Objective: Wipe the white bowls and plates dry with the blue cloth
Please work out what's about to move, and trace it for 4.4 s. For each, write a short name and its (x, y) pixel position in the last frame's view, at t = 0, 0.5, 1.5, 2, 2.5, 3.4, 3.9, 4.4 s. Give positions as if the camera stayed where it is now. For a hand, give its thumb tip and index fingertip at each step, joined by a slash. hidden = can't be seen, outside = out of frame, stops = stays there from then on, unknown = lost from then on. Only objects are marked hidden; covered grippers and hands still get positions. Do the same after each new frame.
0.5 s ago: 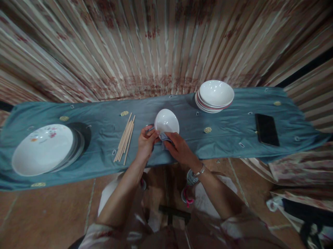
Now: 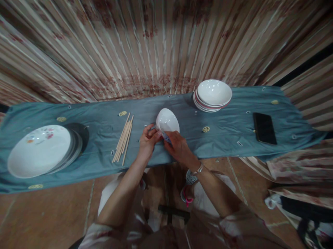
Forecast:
white floral bowl: (168, 123) (168, 123) (173, 127) (170, 127) (165, 126) (163, 128) (164, 129) (166, 128)
small blue cloth: (166, 137) (178, 129) (187, 132) (190, 133) (185, 127) (173, 113) (174, 111) (165, 115)
left hand: (161, 132)/(154, 126) (162, 133)/(156, 123) (155, 131)/(156, 131) (154, 130)/(154, 130) (151, 128)/(151, 127) (157, 124)/(157, 125) (159, 127)/(161, 126) (157, 128)/(161, 129)
right hand: (165, 141)/(160, 135) (172, 132)/(169, 128) unknown

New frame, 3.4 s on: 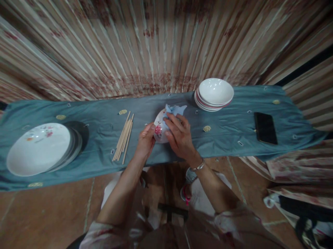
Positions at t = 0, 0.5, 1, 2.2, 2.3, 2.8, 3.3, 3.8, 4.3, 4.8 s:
white floral bowl: (164, 127) (165, 128) (167, 127) (169, 128) (170, 127) (175, 124) (166, 125) (164, 126) (163, 125) (167, 124)
small blue cloth: (175, 111) (176, 110) (166, 113) (184, 127) (185, 124) (188, 110) (176, 111) (177, 114) (179, 118) (182, 111)
left hand: (158, 123)/(158, 124) (160, 126)/(162, 125) (158, 127)/(162, 128) (156, 129)/(160, 130) (157, 129)/(161, 131) (162, 132)/(164, 131) (155, 126)/(155, 120) (155, 126)/(152, 122) (153, 128)/(149, 123) (158, 132)/(153, 128)
right hand: (166, 132)/(162, 119) (169, 127)/(161, 116) (162, 133)/(153, 123) (184, 121)/(179, 117) (186, 120)/(180, 115) (190, 112)/(184, 107) (179, 115)/(173, 108) (180, 120)/(176, 110) (180, 122)/(177, 115) (185, 116)/(180, 108)

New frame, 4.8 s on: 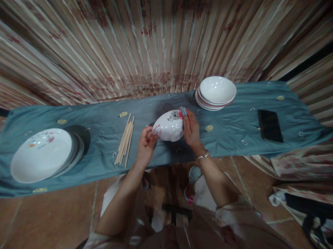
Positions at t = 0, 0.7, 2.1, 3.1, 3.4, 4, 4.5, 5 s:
white floral bowl: (169, 125) (161, 130) (161, 127) (159, 129) (159, 129) (160, 128) (158, 131) (156, 129)
small blue cloth: (183, 112) (170, 116) (175, 114) (170, 115) (172, 115) (174, 114) (168, 116) (169, 116)
left hand: (159, 134)/(154, 130) (154, 130)/(152, 125) (152, 133)/(150, 130) (152, 133)/(150, 126) (152, 133)/(149, 127) (154, 135)/(149, 130) (153, 136)/(149, 126) (149, 132)/(148, 130)
right hand: (186, 117)/(180, 109) (173, 123)/(167, 112) (177, 121)/(173, 111) (173, 122)/(167, 112) (174, 122)/(170, 113) (175, 122)/(172, 111) (170, 127)/(167, 112) (170, 125)/(167, 112)

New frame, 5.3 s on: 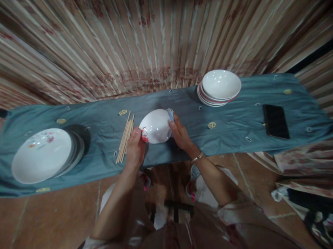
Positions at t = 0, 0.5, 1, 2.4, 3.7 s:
small blue cloth: (171, 116) (171, 124) (171, 125) (156, 128) (152, 113)
left hand: (142, 128)/(146, 126) (141, 128)/(142, 129) (139, 127)/(144, 124) (140, 122)/(144, 119) (148, 121)/(154, 125)
right hand: (171, 122)/(168, 111) (170, 123)/(166, 113) (171, 122)/(167, 115) (154, 147)/(146, 137) (155, 131)/(147, 117)

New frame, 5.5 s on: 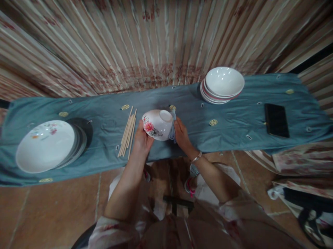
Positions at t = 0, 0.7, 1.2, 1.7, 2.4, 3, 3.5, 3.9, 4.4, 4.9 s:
small blue cloth: hidden (171, 123) (163, 122) (162, 114) (165, 111) (173, 118) (173, 123) (172, 127) (166, 123) (170, 118)
left hand: (141, 119)/(151, 113) (138, 120)/(147, 113) (139, 120)/(149, 113) (143, 118)/(152, 112) (149, 118)/(154, 114) (147, 117)/(153, 114) (144, 116)/(150, 112) (143, 117)/(149, 112) (144, 117)/(151, 114) (150, 122)/(155, 122)

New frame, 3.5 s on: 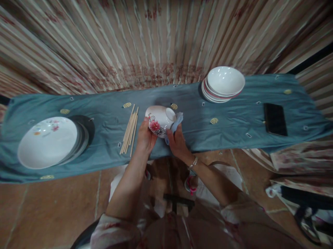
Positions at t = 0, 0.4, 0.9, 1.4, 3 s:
white floral bowl: (160, 121) (159, 121) (158, 121) (160, 123) (171, 121)
small blue cloth: (175, 121) (174, 125) (169, 121) (173, 116) (167, 119)
left hand: (146, 113)/(152, 110) (145, 115)/(152, 110) (147, 115)/(153, 111) (153, 119)/(158, 120) (164, 125)/(170, 127)

